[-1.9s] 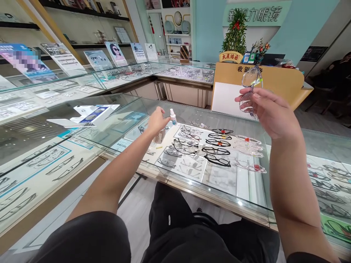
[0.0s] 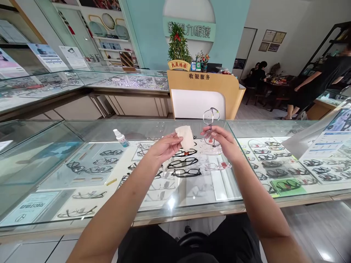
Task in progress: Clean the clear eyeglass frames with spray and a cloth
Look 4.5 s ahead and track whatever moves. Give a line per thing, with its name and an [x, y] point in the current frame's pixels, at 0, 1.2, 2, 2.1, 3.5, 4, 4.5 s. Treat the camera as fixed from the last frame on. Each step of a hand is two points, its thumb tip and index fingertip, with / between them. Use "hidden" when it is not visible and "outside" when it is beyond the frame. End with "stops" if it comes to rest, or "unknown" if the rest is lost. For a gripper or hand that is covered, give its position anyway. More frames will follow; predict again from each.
clear-framed eyeglasses: [211, 126] [193, 140] [190, 142] stops
beige cleaning cloth: [185, 137] [181, 136] [186, 135] [187, 136] [192, 138] [194, 137] [196, 136]
left hand: [184, 140]/[184, 132] [182, 133]/[184, 128] [180, 128]/[183, 131] [183, 132]/[183, 132] [186, 135]/[188, 127] [191, 140]/[189, 143] [192, 140]/[188, 142]
right hand: [211, 133]/[203, 131] [195, 146]/[189, 146] [191, 148]/[187, 152] [190, 149]/[187, 152] [190, 148]/[184, 155] stops

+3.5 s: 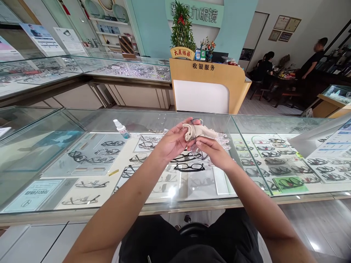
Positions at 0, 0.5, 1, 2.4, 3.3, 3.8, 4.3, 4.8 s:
clear-framed eyeglasses: [195, 138] [195, 138] [197, 138] [197, 138] [197, 137] [198, 138] [206, 134] [197, 143]
beige cleaning cloth: [199, 132] [200, 131] [203, 130] [202, 129] [200, 129] [200, 130] [190, 131] [198, 158]
left hand: [191, 128]/[193, 120] [197, 134]/[194, 138] [198, 134]/[193, 137] [198, 134]/[194, 132] [199, 133]/[195, 127] [189, 122]/[190, 135] [185, 119]/[186, 126] [197, 146]/[195, 151]
right hand: [195, 142]/[188, 150] [197, 143]/[191, 151] [197, 141]/[190, 150] [197, 140]/[190, 149] [197, 140]/[190, 149] [196, 141]/[189, 148] [215, 139]/[207, 142] [211, 142]/[203, 144]

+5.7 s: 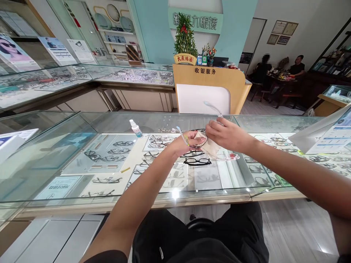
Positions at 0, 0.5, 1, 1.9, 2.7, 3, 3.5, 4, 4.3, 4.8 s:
clear-framed eyeglasses: [205, 134] [206, 132] [207, 134] [228, 117] [224, 122] [224, 122] [226, 119] [223, 122] [224, 123] [228, 120]
beige cleaning cloth: [207, 145] [208, 142] [204, 147] [156, 127] [171, 140] [212, 131] [224, 133] [223, 137] [223, 136] [226, 135]
left hand: [208, 143]/[203, 141] [209, 134]/[204, 139] [210, 136]/[201, 142] [151, 111]/[153, 116] [171, 130]/[169, 131] [210, 122]/[206, 126] [225, 121]/[225, 127] [225, 127]/[220, 133] [227, 136]/[223, 133] [222, 126]/[223, 132]
right hand: [213, 135]/[207, 137] [212, 133]/[210, 133] [214, 136]/[207, 139] [229, 124]/[220, 122] [227, 124]/[216, 125] [225, 124]/[216, 126] [228, 122]/[218, 123] [224, 124]/[215, 128] [224, 124]/[217, 124] [229, 121]/[220, 122]

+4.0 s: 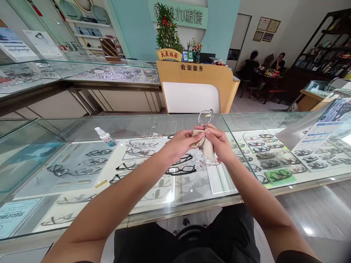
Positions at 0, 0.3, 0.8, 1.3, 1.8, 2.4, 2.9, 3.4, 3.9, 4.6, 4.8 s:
clear-framed eyeglasses: [205, 127] [206, 127] [211, 124] [210, 125] [205, 128] [210, 127] [211, 126] [213, 125] [209, 127] [215, 125] [209, 126]
beige cleaning cloth: [205, 144] [206, 143] [209, 141] [206, 141] [206, 143] [204, 142] [207, 141] [208, 141] [204, 141] [94, 160] [58, 187]
left hand: [207, 133]/[203, 139] [209, 143]/[206, 138] [204, 131]/[206, 137] [211, 135]/[203, 141] [211, 133]/[203, 143] [210, 130]/[207, 138] [213, 137]/[208, 137] [210, 133]/[208, 137] [208, 124]/[207, 133] [90, 139]/[90, 154] [74, 161]/[69, 172]
right hand: [204, 130]/[196, 134] [206, 129]/[199, 129] [211, 125]/[203, 126] [209, 127]/[203, 134] [207, 131]/[198, 133] [207, 130]/[201, 134] [211, 128]/[204, 128] [212, 128]/[206, 127] [208, 130]/[204, 135] [225, 122]/[213, 125] [215, 142]/[205, 131]

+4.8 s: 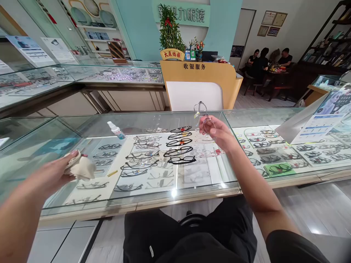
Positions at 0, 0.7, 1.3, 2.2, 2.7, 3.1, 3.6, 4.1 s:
clear-framed eyeglasses: [204, 117] [197, 123] [209, 118] [166, 72] [170, 74] [174, 78] stops
left hand: [92, 147]/[88, 157] [135, 131]/[129, 134] [206, 119]/[201, 102] [164, 81]/[136, 62] [167, 83]/[144, 71] [170, 86]/[149, 74] [171, 86]/[148, 74] [174, 90]/[150, 75]
right hand: [209, 130]/[202, 121] [201, 143]/[195, 129] [211, 139]/[206, 124] [189, 95]/[200, 68] [188, 88]/[196, 70] stops

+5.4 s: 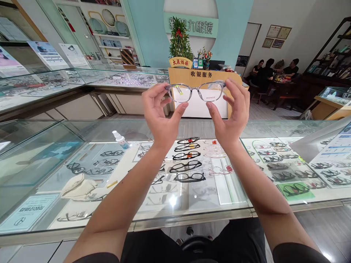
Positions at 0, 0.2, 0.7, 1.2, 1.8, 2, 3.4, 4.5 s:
left hand: [182, 109]/[166, 88] [183, 108]/[165, 87] [187, 102]/[161, 85] [187, 103]/[163, 86] [185, 102]/[172, 90] [186, 102]/[172, 91] [189, 103]/[171, 91] [191, 103]/[171, 87]
right hand: [211, 103]/[223, 76] [210, 104]/[225, 76] [204, 105]/[210, 88] [203, 104]/[208, 96] [207, 103]/[217, 92] [208, 104]/[218, 91] [209, 103]/[216, 87] [206, 105]/[219, 81]

